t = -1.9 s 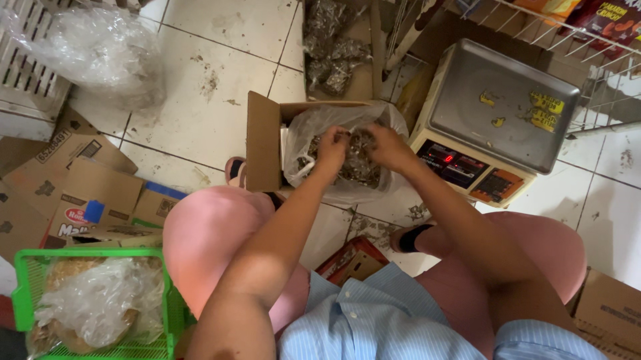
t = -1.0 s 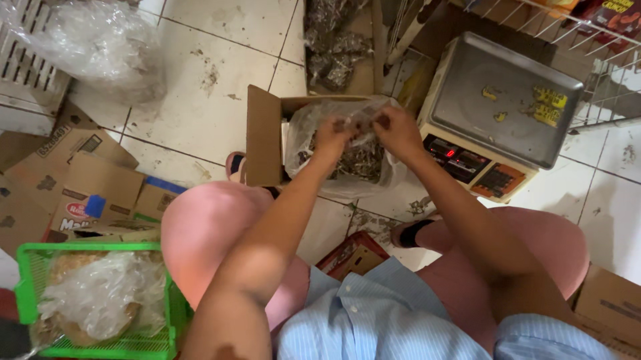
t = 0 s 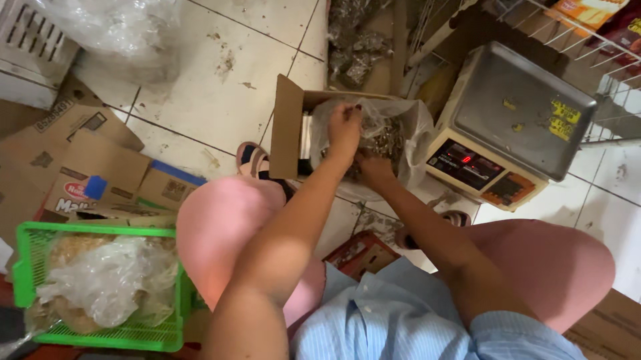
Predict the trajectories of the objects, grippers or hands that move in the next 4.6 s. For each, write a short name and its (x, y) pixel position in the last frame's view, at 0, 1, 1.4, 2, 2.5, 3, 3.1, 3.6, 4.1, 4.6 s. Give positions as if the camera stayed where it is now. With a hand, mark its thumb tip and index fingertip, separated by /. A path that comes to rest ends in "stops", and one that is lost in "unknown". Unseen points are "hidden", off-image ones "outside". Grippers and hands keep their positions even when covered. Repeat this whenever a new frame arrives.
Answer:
small clear plastic bag of dried anchovies: (371, 124) (372, 125) (371, 125) (381, 135) (376, 142) (373, 145) (374, 145) (374, 147) (373, 148) (376, 151)
handful of dried anchovies: hidden hidden (370, 161) (413, 134) (400, 131) (385, 133) (385, 133) (384, 136) stops
left hand: (359, 108)/(358, 109) (360, 110)/(360, 112) (359, 110)/(358, 112) (369, 119)/(367, 117) (369, 121)/(369, 123) (366, 123)/(372, 122) (366, 124)/(371, 123) (370, 126)/(373, 126) (370, 127)/(371, 129) (373, 132)/(374, 128)
right hand: (354, 172)/(354, 153) (360, 171)/(351, 158) (370, 168)/(369, 158) (406, 150)/(404, 126) (395, 147)/(393, 127) (388, 149)/(380, 127) (385, 149)/(380, 130) (380, 148)/(376, 128) (380, 148)/(375, 138) (381, 145)/(382, 137)

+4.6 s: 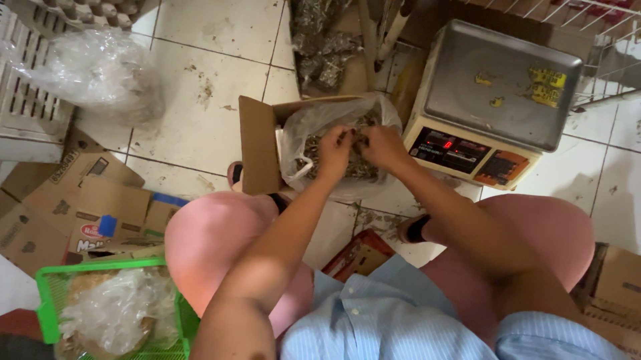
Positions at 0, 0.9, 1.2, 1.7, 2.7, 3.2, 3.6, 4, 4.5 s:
small clear plastic bag of dried anchovies: (357, 152) (360, 154) (354, 155) (351, 153) (339, 143) (342, 132) (347, 130) (353, 131) (354, 143)
left hand: (349, 133)/(350, 129) (349, 140)/(352, 133) (343, 133)/(345, 129) (346, 133)/(350, 131) (325, 120)/(329, 123) (327, 115)/(327, 117) (332, 115)/(332, 117) (337, 119)/(341, 123) (343, 124)/(347, 121)
right hand: (360, 146)/(360, 137) (364, 131)/(361, 132) (358, 132)/(356, 131) (358, 143)/(354, 135) (358, 141)/(352, 134) (361, 168)/(360, 158) (364, 161)/(358, 154) (371, 136)/(370, 123) (353, 138)/(349, 134)

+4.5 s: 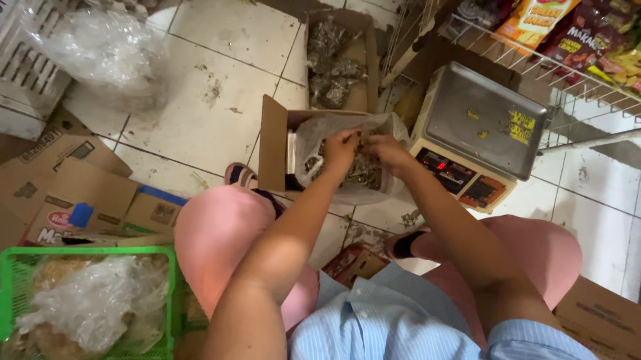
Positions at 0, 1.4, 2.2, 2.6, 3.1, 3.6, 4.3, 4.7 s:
small clear plastic bag of dried anchovies: (364, 153) (360, 153) (368, 147) (397, 155) (442, 195) (521, 107) (490, 112) (473, 111)
left hand: (356, 134)/(359, 133) (354, 137)/(355, 133) (355, 127)/(351, 129) (380, 128)/(375, 129) (384, 156)/(381, 160) (388, 165)/(389, 169) (429, 149)/(422, 130) (445, 142)/(440, 133)
right hand: (363, 149)/(358, 145) (361, 137)/(359, 135) (388, 161)/(386, 157) (425, 174)/(426, 167) (459, 180)/(456, 176) (512, 131)/(511, 128) (487, 147)/(488, 131) (483, 148)/(484, 131)

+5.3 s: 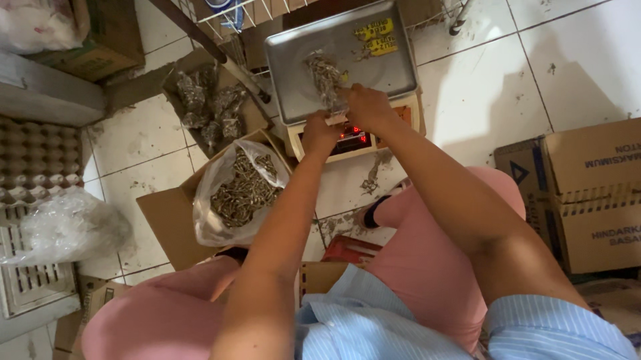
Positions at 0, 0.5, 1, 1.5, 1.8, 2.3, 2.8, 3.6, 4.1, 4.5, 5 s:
small clear plastic bag of dried anchovies: (325, 80) (329, 82) (326, 80) (326, 79) (328, 80) (328, 79) (326, 79) (311, 113) (241, 195) (239, 188) (236, 184)
left hand: (343, 127)/(328, 114) (338, 121)/(332, 118) (337, 125)/(327, 121) (336, 126)/(331, 128) (332, 124)/(328, 123) (337, 129)/(331, 127) (336, 129)/(330, 127) (289, 108)/(293, 102) (206, 192)/(208, 191) (219, 193)/(219, 188) (219, 188)/(221, 183)
right hand: (353, 116)/(340, 90) (347, 111)/(341, 88) (350, 118)/(342, 89) (349, 121)/(348, 90) (350, 121)/(351, 91) (350, 120)/(353, 90) (350, 121)/(352, 89) (324, 108)/(322, 106) (255, 185)/(257, 185) (271, 196)/(273, 190) (286, 191)/(285, 187)

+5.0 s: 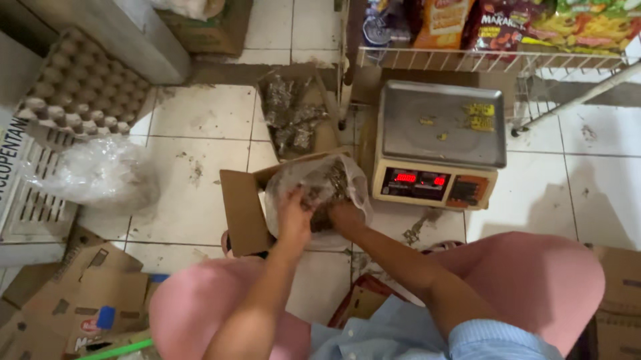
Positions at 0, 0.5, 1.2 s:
right hand: (335, 216)/(334, 212) (344, 196)/(341, 183) (327, 198)/(319, 183)

